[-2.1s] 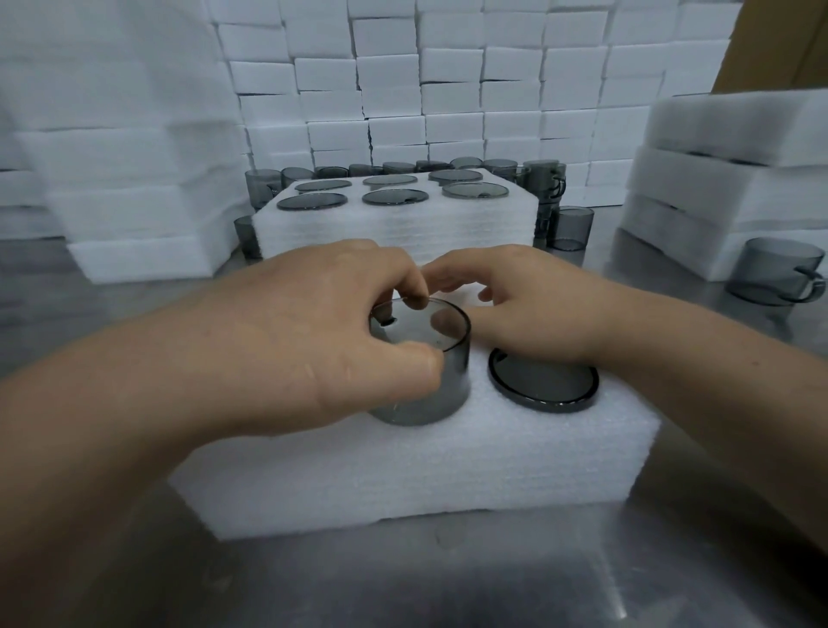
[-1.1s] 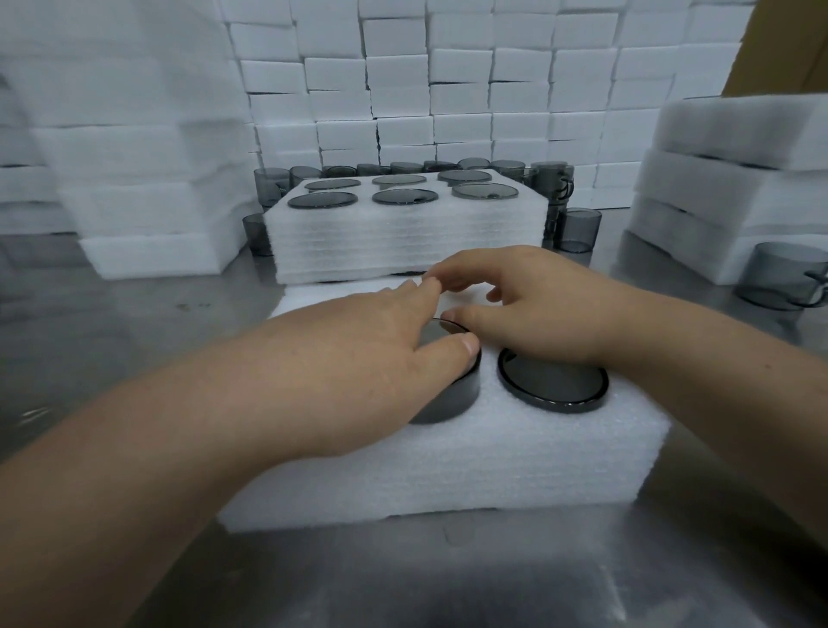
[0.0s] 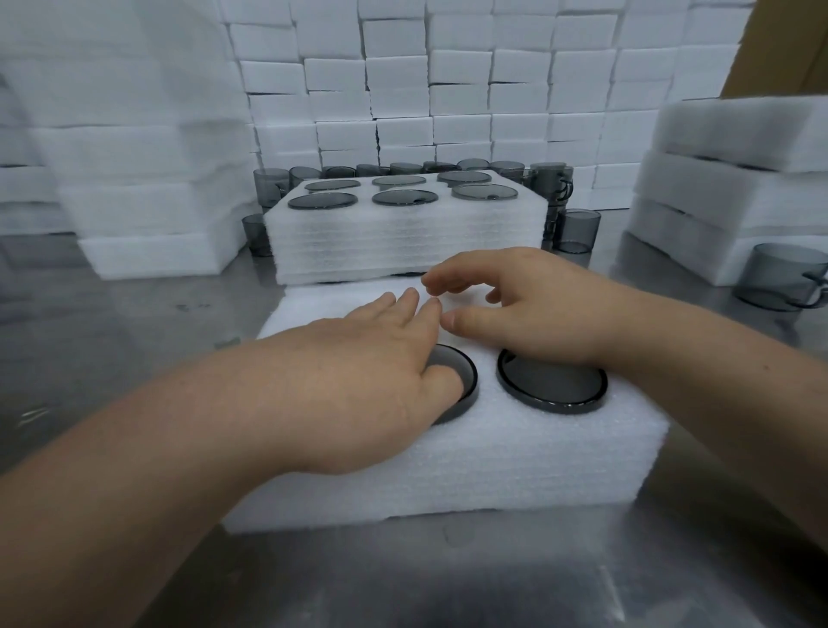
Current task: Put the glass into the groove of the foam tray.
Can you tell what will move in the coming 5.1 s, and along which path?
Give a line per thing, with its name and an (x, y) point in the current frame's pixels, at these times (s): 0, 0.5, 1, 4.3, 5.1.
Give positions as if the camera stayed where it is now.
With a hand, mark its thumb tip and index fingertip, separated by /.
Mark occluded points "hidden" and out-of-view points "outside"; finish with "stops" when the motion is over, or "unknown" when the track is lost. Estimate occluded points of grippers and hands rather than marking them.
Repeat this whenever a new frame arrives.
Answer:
smoky gray glass mug: (446, 382) (444, 372) (448, 386) (426, 383) (426, 383)
left hand: (447, 362)/(446, 284) (492, 371)/(451, 283) (480, 338)/(469, 296) unknown
right hand: (432, 313)/(402, 277) (436, 311)/(400, 278) (446, 298)/(406, 279) (422, 313)/(403, 287) (425, 311)/(403, 288)

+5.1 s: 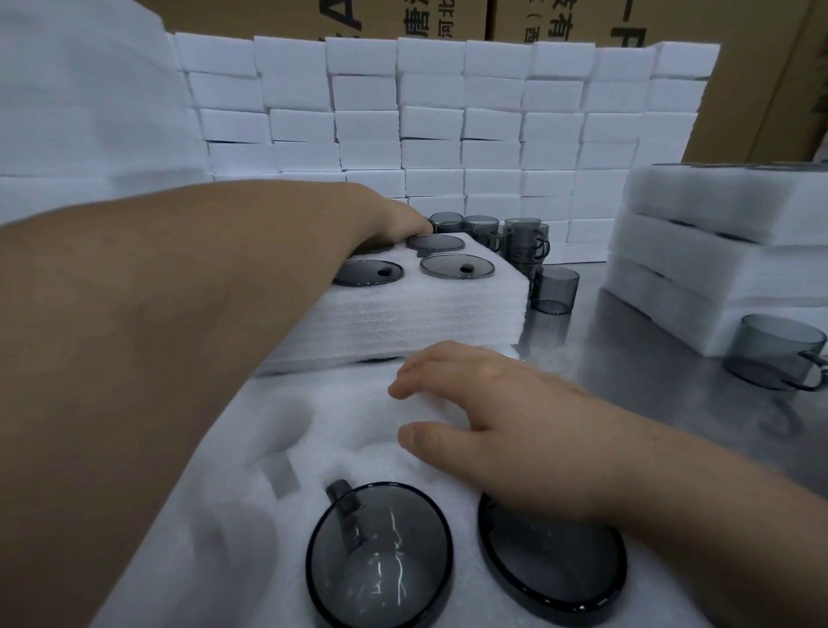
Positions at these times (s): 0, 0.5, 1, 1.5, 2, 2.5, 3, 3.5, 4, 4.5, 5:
smoky gray glass mug: hidden (408, 161) (408, 60) (392, 329) (377, 344) (386, 352) (402, 337) (407, 331) (402, 335) (390, 324) (398, 334)
right hand: (385, 427)/(363, 382) (384, 428)/(364, 384) (387, 425)/(369, 386) (395, 433)/(379, 357) (399, 447)/(386, 245) (405, 435)/(398, 246) (399, 406)/(413, 246) (411, 418)/(414, 244) (405, 408)/(410, 244) (401, 405)/(453, 231) (416, 391)/(445, 210)

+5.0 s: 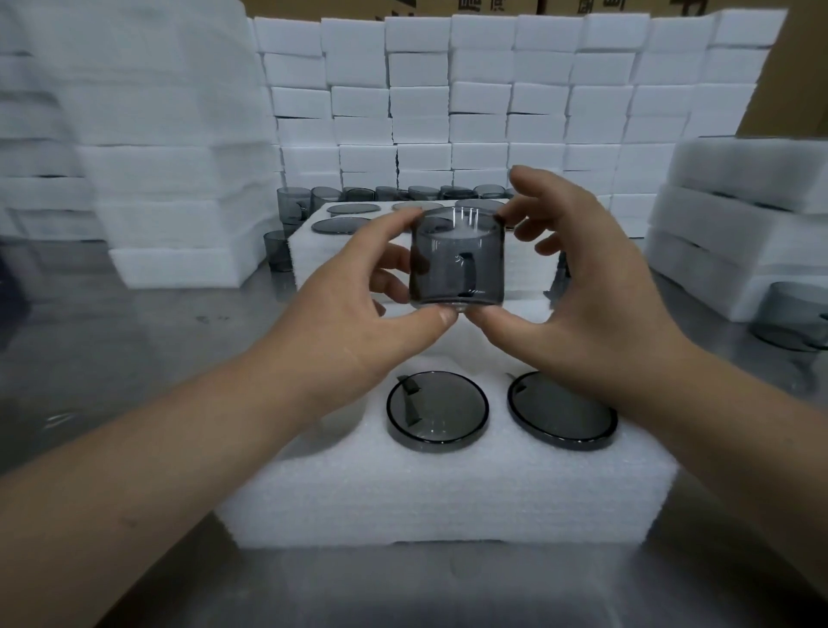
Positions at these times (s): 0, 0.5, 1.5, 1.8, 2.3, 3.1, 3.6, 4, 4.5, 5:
smoky gray glass mug: (457, 256) (448, 276) (447, 256) (450, 257) (438, 255) (436, 266) (445, 282) (424, 289) (449, 280) (435, 294)
left hand: (466, 313)/(450, 204) (462, 300)/(440, 237) (476, 316)/(445, 220) (482, 328)/(446, 189) (462, 311)/(435, 177) (496, 305)/(429, 203) (482, 329)/(460, 231) (441, 298)/(421, 205) (448, 291)/(434, 217) (436, 293)/(457, 237)
right hand: (467, 299)/(496, 164) (461, 310)/(470, 189) (454, 309)/(469, 187) (456, 309)/(468, 190) (450, 309)/(467, 181) (456, 311)/(451, 189) (444, 342)/(456, 195) (477, 278)/(485, 180) (461, 293)/(485, 245) (485, 294)/(472, 286)

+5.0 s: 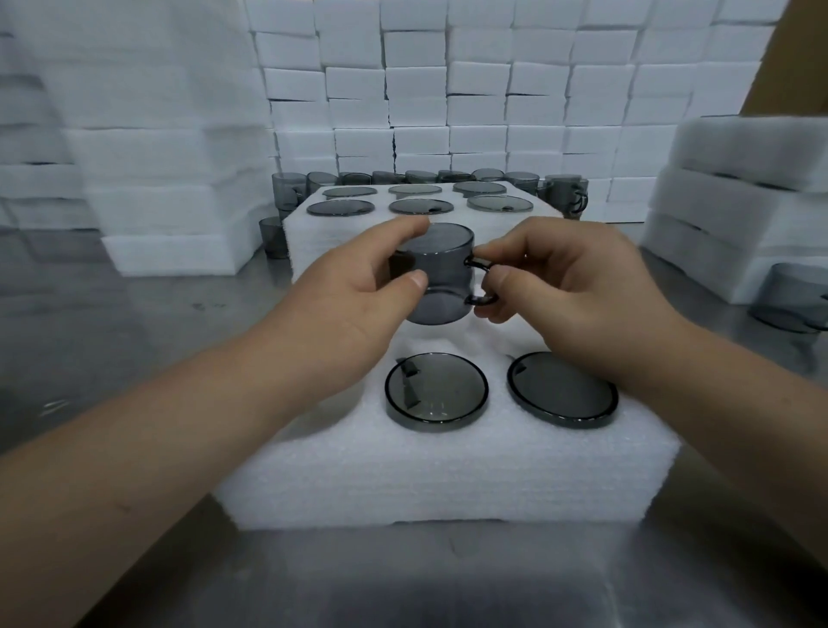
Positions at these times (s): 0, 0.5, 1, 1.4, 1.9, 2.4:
smoky gray glass mug: (433, 273) (435, 289) (432, 294) (437, 307) (440, 312) (442, 317)
left hand: (434, 273)/(455, 214) (433, 274)/(438, 219) (429, 278)/(435, 214) (430, 289)/(498, 266) (454, 311)/(496, 301) (463, 330)/(471, 331)
right hand: (484, 274)/(471, 265) (467, 285)/(463, 292) (469, 290)/(456, 280) (455, 291)/(427, 273) (461, 293)/(437, 299) (449, 306)/(426, 316)

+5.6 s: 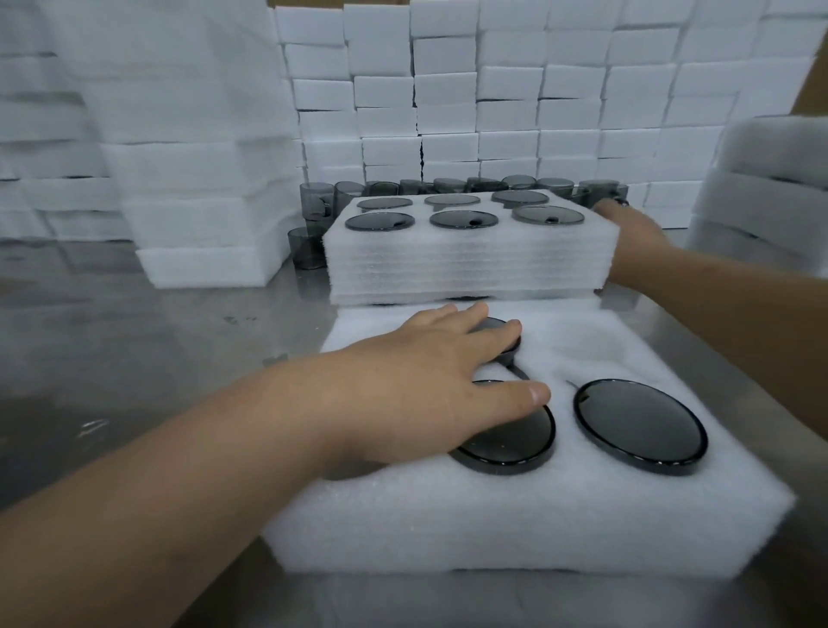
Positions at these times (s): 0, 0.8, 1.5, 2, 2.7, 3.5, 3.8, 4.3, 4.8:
smoky gray glass mug: hidden (493, 204) (487, 239) (486, 228) (495, 241) (483, 189) (498, 190) (487, 217) (467, 234)
left hand: (550, 392)/(530, 315) (469, 249)/(459, 213) (497, 262)/(447, 208) (477, 237)/(457, 182) (453, 217)/(491, 248) (490, 244)/(476, 158) (490, 251)/(447, 147) (486, 256)/(472, 212) (467, 237)/(431, 165)
right hand: (582, 242)/(587, 224) (510, 219)/(514, 193) (484, 230)/(512, 178) (541, 228)/(510, 183) (536, 202)/(515, 208) (525, 198)/(469, 228) (519, 218)/(479, 227) (473, 282)/(509, 195) (505, 276)/(493, 233)

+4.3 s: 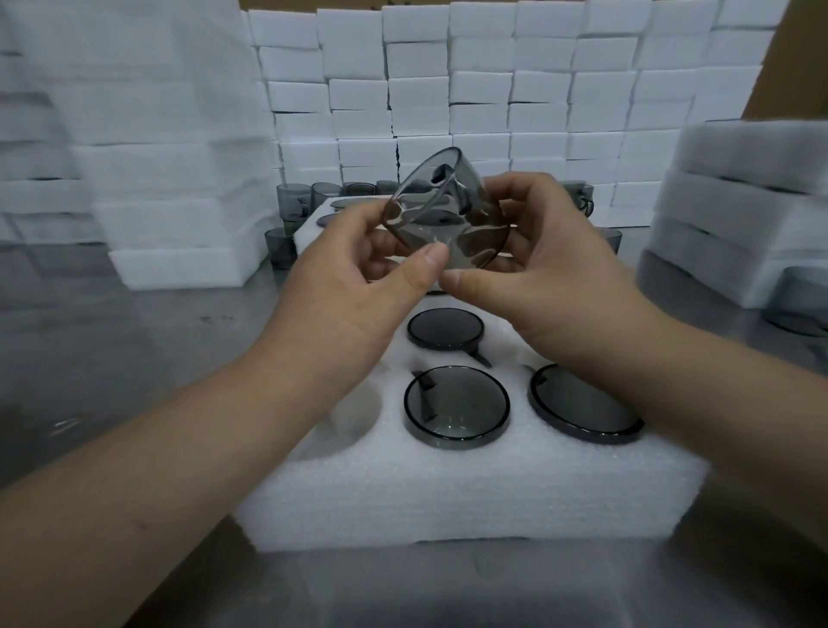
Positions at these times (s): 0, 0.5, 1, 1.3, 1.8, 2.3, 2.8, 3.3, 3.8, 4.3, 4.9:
smoky gray glass mug: (445, 212) (429, 229) (415, 233) (412, 233) (412, 242) (441, 232) (449, 227) (417, 208) (415, 221) (477, 223) (550, 197)
left hand: (444, 249)/(431, 208) (428, 232)/(395, 165) (426, 233)/(378, 165) (428, 224)/(394, 186) (395, 194)/(432, 253) (386, 207)/(435, 252) (398, 212)/(450, 259) (408, 208)/(406, 190) (424, 224)/(396, 174) (431, 246)/(448, 166) (508, 387)/(501, 303)
right hand: (433, 274)/(466, 192) (465, 268)/(453, 228) (444, 257)/(463, 237) (438, 247)/(474, 189) (429, 262)/(440, 192) (467, 201)/(462, 236) (476, 193)/(465, 239) (452, 231)/(427, 212) (431, 267)/(425, 198) (458, 228)/(467, 194) (544, 174)/(561, 138)

